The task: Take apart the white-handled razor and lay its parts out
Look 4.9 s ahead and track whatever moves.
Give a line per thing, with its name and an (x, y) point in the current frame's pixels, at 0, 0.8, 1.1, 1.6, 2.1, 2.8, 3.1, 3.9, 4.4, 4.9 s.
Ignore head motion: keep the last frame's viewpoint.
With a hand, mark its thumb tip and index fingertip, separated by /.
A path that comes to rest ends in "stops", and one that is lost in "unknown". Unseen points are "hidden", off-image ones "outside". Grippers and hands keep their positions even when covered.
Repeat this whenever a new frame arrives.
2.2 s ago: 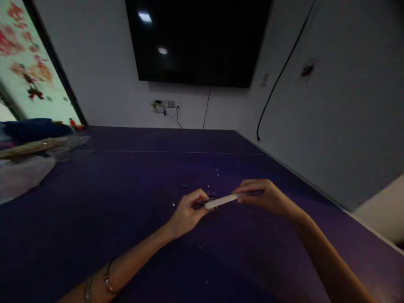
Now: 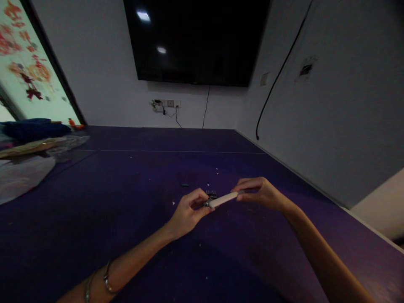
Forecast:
white toothbrush: (233, 195) (235, 193) (233, 192) (237, 197) (230, 177) (216, 207) (218, 203) (217, 206) (213, 219) (213, 224)
black and white razor handle: (200, 205) (202, 207) (201, 206) (200, 204) (196, 194) (195, 188) (197, 189) (197, 189) stops
left hand: (215, 208)/(210, 207) (216, 211)/(213, 210) (216, 210)/(212, 208) (215, 208)/(211, 206) (203, 193)/(200, 195) (197, 186)/(201, 193) (200, 189)/(202, 196) (202, 190)/(202, 196) (203, 191)/(203, 197) (204, 193)/(203, 199)
right hand: (237, 198)/(231, 194) (239, 196)/(232, 192) (238, 195)/(232, 191) (241, 199)/(235, 196) (235, 187)/(230, 182) (218, 210)/(214, 219) (219, 208)/(215, 215) (218, 213)/(213, 221) (216, 218)/(212, 228) (215, 227)/(210, 238)

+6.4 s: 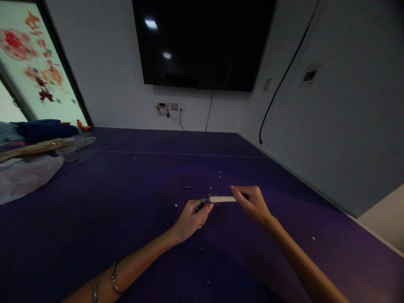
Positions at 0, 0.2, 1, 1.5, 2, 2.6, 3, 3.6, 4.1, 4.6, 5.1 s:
white toothbrush: (232, 199) (235, 197) (230, 202) (228, 206) (230, 204) (232, 208) (231, 209) (240, 199) (224, 200) (217, 218) (216, 225)
black and white razor handle: (199, 207) (200, 207) (204, 214) (207, 217) (200, 210) (201, 212) (201, 212) (201, 209) (200, 206) (202, 208) (204, 210)
left hand: (212, 204)/(203, 216) (213, 205)/(202, 218) (219, 219)/(198, 229) (225, 225)/(203, 233) (212, 208)/(209, 217) (212, 213)/(212, 222) (214, 215)/(211, 224) (214, 207)/(206, 219) (212, 198)/(208, 203) (216, 204)/(212, 205) (218, 210)/(218, 209)
right hand: (232, 189)/(246, 202) (234, 188)/(246, 200) (228, 192)/(240, 205) (226, 194)/(237, 208) (229, 191)/(246, 205) (230, 194)/(248, 206) (230, 194)/(249, 206) (238, 186)/(255, 199) (226, 200)/(221, 216) (220, 223)/(217, 241) (219, 227)/(213, 245)

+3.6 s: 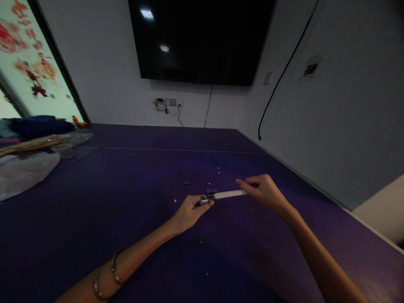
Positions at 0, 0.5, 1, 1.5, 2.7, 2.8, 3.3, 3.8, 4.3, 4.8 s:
white toothbrush: (239, 193) (223, 195) (216, 212) (215, 219) (216, 214) (213, 220) (220, 170) (213, 188) stops
left hand: (213, 202)/(205, 213) (210, 193)/(207, 198) (215, 199)/(211, 199) (217, 204)/(216, 203) (213, 199)/(211, 199) (211, 196)/(209, 196) (204, 194)/(209, 195) (203, 199)/(210, 200) (204, 200)/(211, 201) (206, 201)/(212, 202)
right hand: (237, 180)/(254, 193) (225, 194)/(220, 210) (218, 217)/(216, 234) (218, 221)/(212, 238) (218, 217)/(213, 235) (215, 224)/(209, 240) (221, 173)/(217, 176) (216, 186)/(220, 195) (218, 186)/(222, 195) (217, 186)/(220, 192)

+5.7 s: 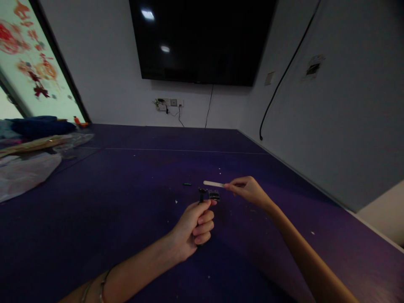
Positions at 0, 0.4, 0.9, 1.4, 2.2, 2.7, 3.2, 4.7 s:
white toothbrush: (224, 186) (233, 188) (222, 201) (228, 202) (224, 208) (229, 198) (236, 194) (207, 215)
black and white razor handle: (201, 203) (198, 201) (196, 207) (197, 206) (199, 206) (199, 206) (194, 197) (185, 187)
left hand: (210, 202)/(216, 204) (213, 200)/(202, 212) (214, 206)/(202, 217) (213, 207)/(201, 217) (215, 206)/(203, 219) (214, 207)/(201, 217) (208, 196)/(197, 207) (198, 180)/(188, 197)
right hand: (225, 185)/(227, 192) (235, 188)/(232, 190) (228, 200)/(225, 202) (232, 199)/(230, 203) (229, 204)/(226, 205) (234, 197)/(232, 199) (238, 196)/(233, 195) (205, 204)/(211, 210)

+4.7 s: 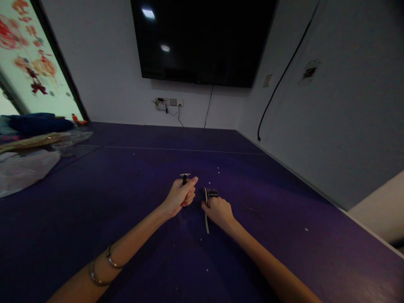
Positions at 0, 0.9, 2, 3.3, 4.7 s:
black and white razor handle: (184, 183) (188, 190) (190, 188) (205, 196) (207, 195)
black razor cartridge: hidden (211, 193) (209, 185) (206, 181) (208, 180)
left hand: (198, 178)/(187, 194) (201, 184)/(192, 197) (200, 184)/(195, 194) (209, 199)/(211, 201) (212, 198)/(212, 201)
right hand: (203, 202)/(209, 208) (215, 193)/(212, 193) (214, 185)/(209, 183) (212, 184)/(209, 181) (217, 182)/(223, 188)

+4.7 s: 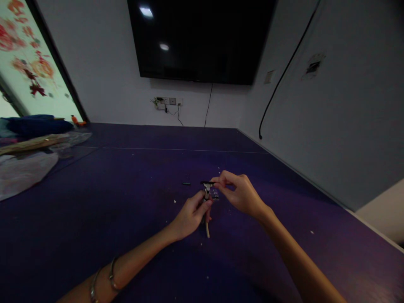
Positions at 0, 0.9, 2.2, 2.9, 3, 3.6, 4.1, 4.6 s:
black and white razor handle: (207, 199) (196, 191) (198, 206) stops
dark razor cartridge with blue strip: (186, 183) (186, 183) (186, 183) (185, 185) (186, 184) (189, 182) (206, 194) (208, 197)
black razor cartridge: (208, 183) (191, 169) (197, 190) (197, 191) (197, 191) (197, 191) hidden hidden
left hand: (213, 201)/(213, 204) (199, 183)/(201, 184) (179, 183)/(181, 184) (182, 185)/(184, 185) (183, 185)/(186, 184) (188, 183)/(189, 184) (204, 195)/(202, 197) (205, 196)/(205, 201)
right hand: (217, 184)/(224, 191) (208, 188)/(208, 191) (197, 208)/(199, 213) (207, 197)/(213, 207) (210, 195)/(216, 205) (220, 188)/(219, 192) (215, 193)/(206, 187) (213, 196)/(207, 194)

